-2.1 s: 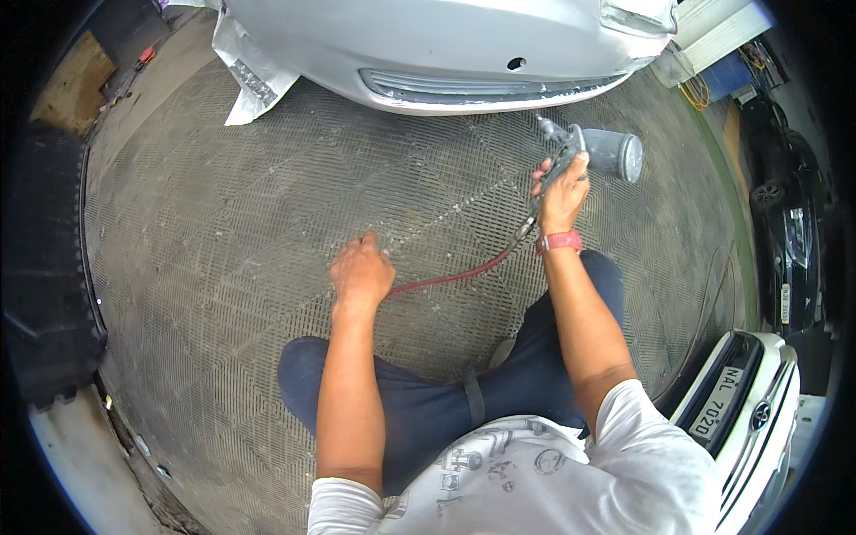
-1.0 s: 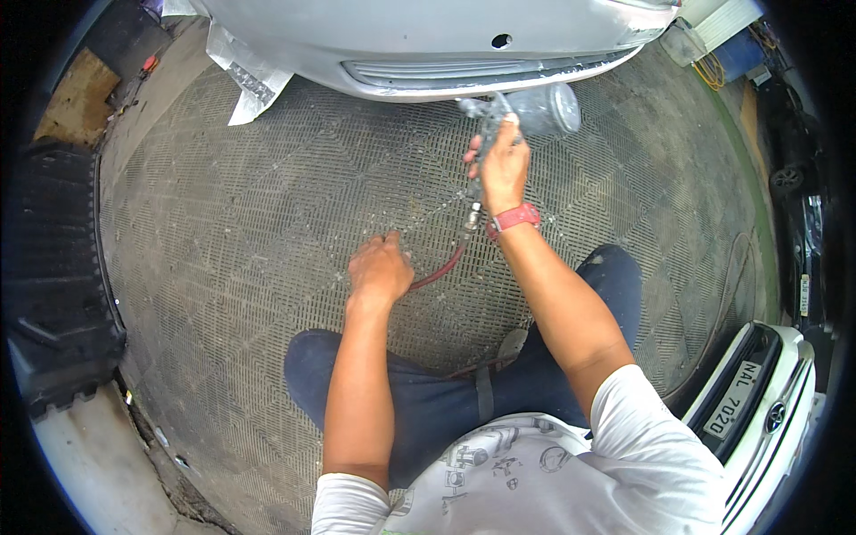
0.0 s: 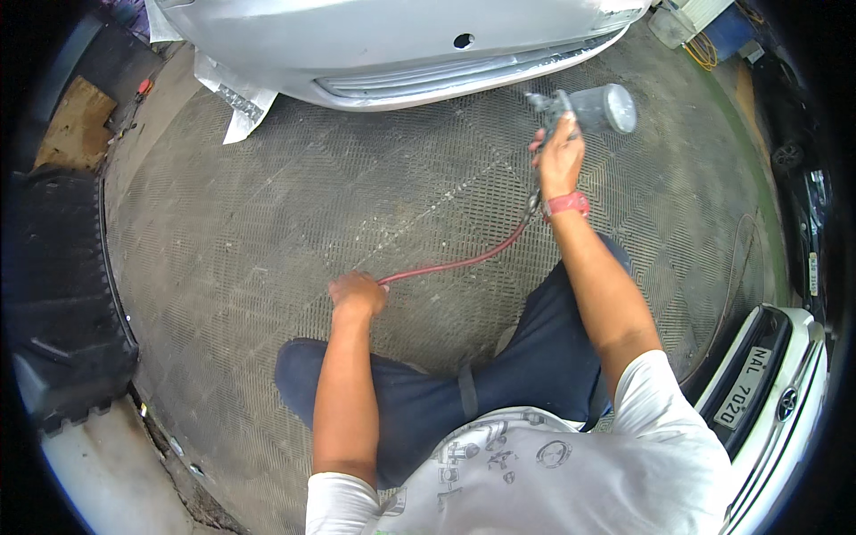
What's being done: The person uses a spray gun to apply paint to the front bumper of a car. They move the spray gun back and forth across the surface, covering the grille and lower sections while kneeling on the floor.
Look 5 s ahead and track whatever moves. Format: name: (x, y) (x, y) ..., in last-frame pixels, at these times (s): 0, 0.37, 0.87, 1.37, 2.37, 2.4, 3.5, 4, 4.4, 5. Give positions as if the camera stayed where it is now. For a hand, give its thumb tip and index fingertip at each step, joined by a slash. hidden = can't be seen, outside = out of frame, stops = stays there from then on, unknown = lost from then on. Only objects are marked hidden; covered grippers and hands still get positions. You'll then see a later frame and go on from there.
gray paint spray gun: (563, 107) (424, 119) (433, 135) (348, 148) (527, 144) (518, 144) (590, 129) (500, 159) (613, 105) (683, 40)
red air hose: (448, 266) (405, 287) (391, 295) (344, 288) (428, 267) (428, 269) (451, 215) (453, 274) (529, 203) (561, 180)
left hand: (385, 288)/(363, 280) (364, 299)/(338, 294) (360, 310)/(331, 305) (338, 319)/(308, 318) (392, 249)/(364, 237) (390, 250)/(363, 237) (400, 227)/(364, 226) (423, 282)/(391, 281) (501, 221)/(471, 208) (519, 165)/(500, 162)
right hand: (566, 113)/(544, 124) (415, 137)/(417, 125) (425, 153)/(428, 142) (341, 170)/(351, 143) (527, 155)/(517, 155) (519, 155)/(509, 155) (592, 135)/(571, 131) (502, 176)/(491, 160) (615, 110)/(599, 109) (695, 46)/(667, 46)

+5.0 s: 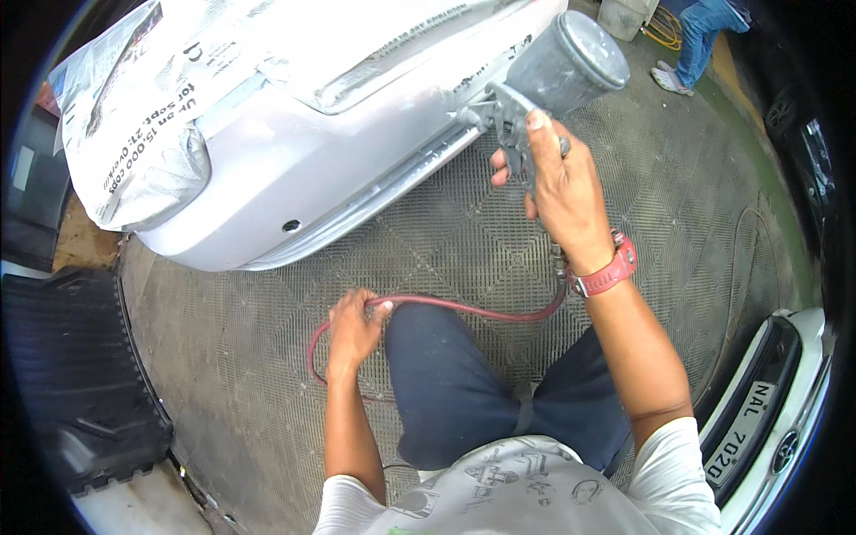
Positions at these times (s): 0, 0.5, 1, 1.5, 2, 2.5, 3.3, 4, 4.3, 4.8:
gray paint spray gun: (516, 110) (432, 51) (567, 85) (574, 148) (574, 151) (521, 76) (598, 13) outside outside (502, 35)
red air hose: (441, 304) (433, 314) (470, 298) (529, 276) (532, 281) (481, 299) (532, 213) (583, 147) (563, 187) (495, 245)
left hand: (389, 306)/(374, 303) (375, 327)/(367, 325) (375, 202)/(359, 185) (330, 111)/(360, 70) (332, 92)/(367, 65) (450, 295)/(434, 277) (472, 222)/(446, 226) (530, 207)/(500, 205) (498, 233)/(476, 235) (424, 310)/(414, 319)
right hand: (528, 116)/(502, 126) (455, 15)/(419, 78) (592, 81)/(551, 93) (591, 154)/(553, 152) (594, 157)/(556, 160) (540, 69)/(502, 95) (608, 2)/(592, 31) outside outside/(593, 12) (519, 24)/(494, 60)

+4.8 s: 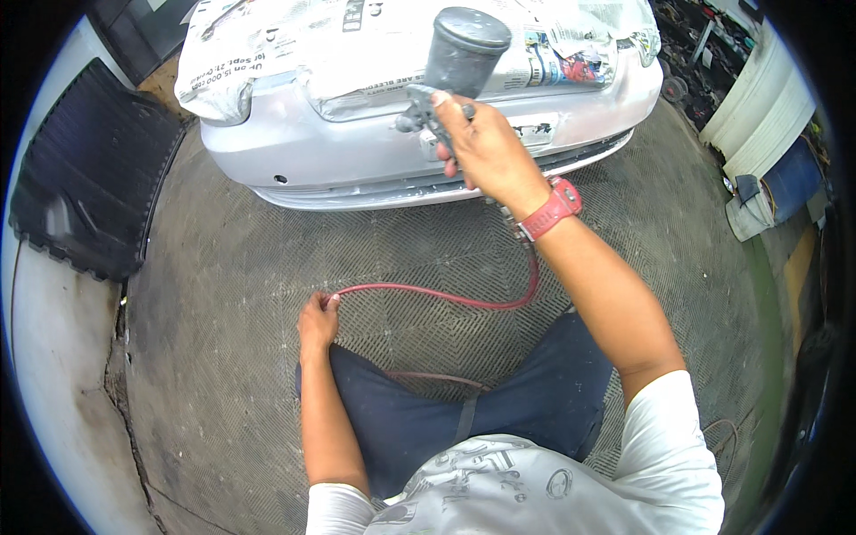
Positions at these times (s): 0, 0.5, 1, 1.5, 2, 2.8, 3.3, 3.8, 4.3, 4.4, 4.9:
gray paint spray gun: (431, 104) (600, 128) (657, 157) (474, 197) (605, 191) (506, 215) (522, 220) (639, 195) (515, 224) (487, 231) (580, 210)
red air hose: (428, 292) (480, 297) (490, 285) (417, 303) (461, 303) (419, 305) (428, 305) (464, 276) (420, 301) (412, 300) (443, 294)
left hand: (336, 298)/(328, 301) (380, 295)/(374, 287) (386, 299)/(377, 285) (347, 298)/(325, 294) (379, 305)/(360, 290) (368, 306)/(339, 293) (376, 306)/(345, 289) (382, 310)/(353, 285) (369, 307)/(338, 289) (369, 308)/(338, 289) (379, 308)/(350, 286)
right hand: (431, 97)/(430, 125) (608, 126)/(590, 144) (663, 156)/(643, 165) (480, 218)/(473, 196) (614, 204)/(590, 209) (508, 237)/(505, 215) (527, 236)/(518, 222) (644, 196)/(626, 195) (515, 244)/(511, 227) (487, 251)/(486, 229) (583, 219)/(565, 223)

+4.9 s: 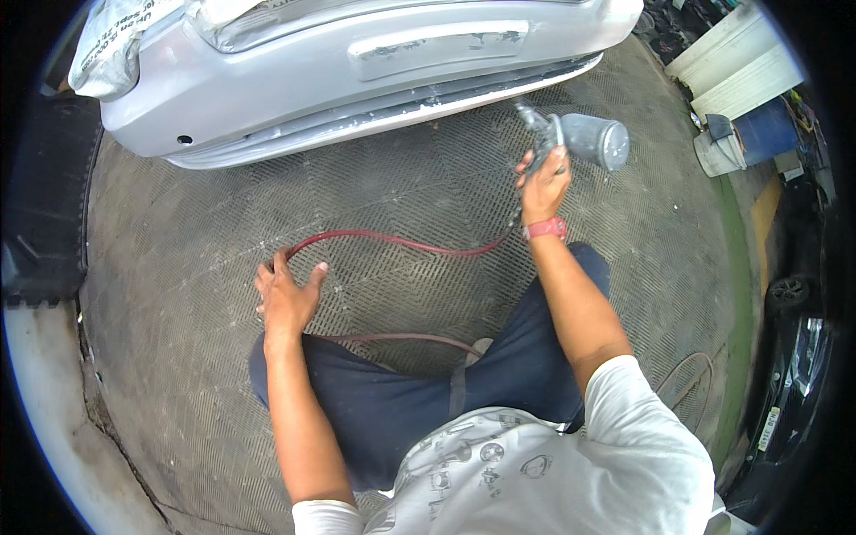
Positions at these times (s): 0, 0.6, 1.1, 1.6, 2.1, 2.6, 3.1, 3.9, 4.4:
gray paint spray gun: (554, 134) (620, 99) (447, 115) (280, 151) (447, 131) (578, 104) (584, 98) (286, 162) (473, 162)
red air hose: (395, 241) (428, 212) (372, 272) (303, 269) (353, 266) (421, 245) (420, 239) (325, 320) (275, 283)
left hand: (321, 270)/(285, 249) (337, 287)/(301, 247) (314, 279)/(273, 263) (287, 284)/(246, 277) (312, 281)/(277, 268) (342, 296)/(312, 262) (341, 288)/(304, 263) (313, 285)/(284, 274) (407, 249)/(397, 234)
right hand: (559, 144)/(535, 149) (621, 93)/(608, 96) (449, 130)/(444, 128) (274, 171)/(285, 152) (448, 140)/(441, 141) (583, 104)/(567, 112) (584, 99)/(572, 106) (288, 173)/(291, 172) (472, 179)/(453, 176)

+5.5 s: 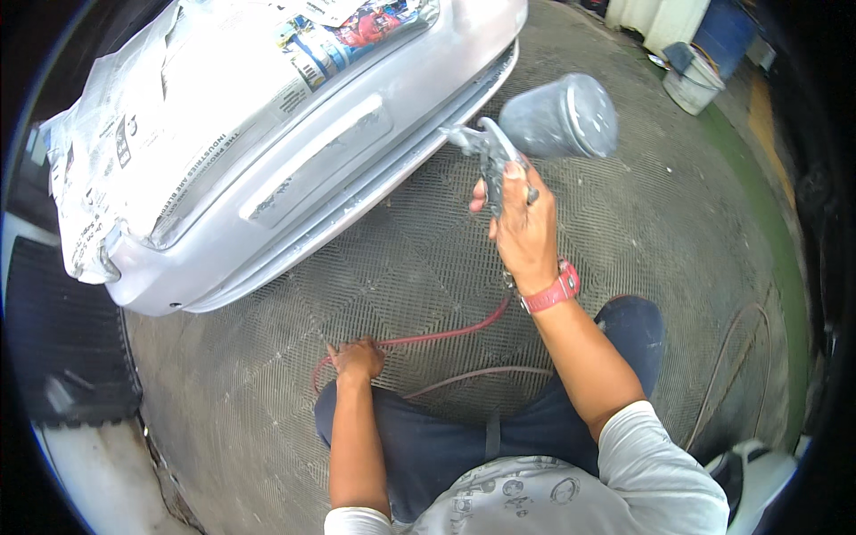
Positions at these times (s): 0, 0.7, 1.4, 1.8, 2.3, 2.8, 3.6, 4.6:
gray paint spray gun: (496, 144) (516, 99) outside outside outside outside outside (586, 5)
red air hose: (435, 336) (465, 336) (535, 232) (559, 180) (562, 154) (570, 160) (573, 178) (562, 189)
left hand: (381, 350)/(365, 342) (394, 373)/(370, 368) (461, 240)/(436, 239) (478, 213)/(465, 224) (496, 204)/(481, 214) (526, 200)/(507, 221) (533, 213)/(512, 233) (513, 221)/(491, 231)
right hand: (508, 161)/(488, 145) (538, 109)/(507, 115) outside/(528, 2) outside outside outside outside (600, 7)/(583, 18)

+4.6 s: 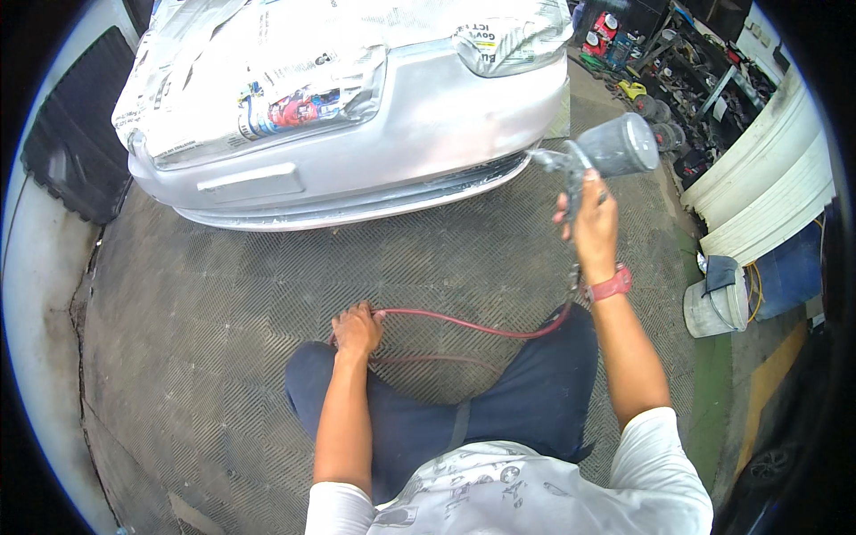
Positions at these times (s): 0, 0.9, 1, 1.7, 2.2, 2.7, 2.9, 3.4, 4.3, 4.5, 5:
gray paint spray gun: (575, 162) (607, 193) (602, 196) (473, 231) (567, 220) (457, 246) (495, 227) (575, 210) (543, 215) (564, 215) (495, 206)
red air hose: (455, 321) (453, 313) (453, 314) (420, 328) (429, 316) (402, 331) (405, 327) (426, 316) (422, 335) (424, 325) (413, 334)
left hand: (383, 315)/(366, 309) (381, 319)/(361, 311) (380, 319)/(359, 311) (370, 336)/(342, 326) (367, 335)/(341, 321) (362, 343)/(336, 327) (360, 343)/(336, 328) (365, 339)/(340, 322) (367, 342)/(343, 327) (365, 341)/(341, 326) (376, 338)/(353, 319)
right hand: (586, 172)/(566, 176) (616, 201)/(593, 204) (610, 207)/(587, 209) (481, 255)/(475, 232) (568, 232)/(553, 222) (458, 267)/(456, 244) (492, 245)/(493, 226) (578, 218)/(561, 216) (548, 224)/(533, 221) (566, 224)/(553, 216) (499, 215)/(489, 206)

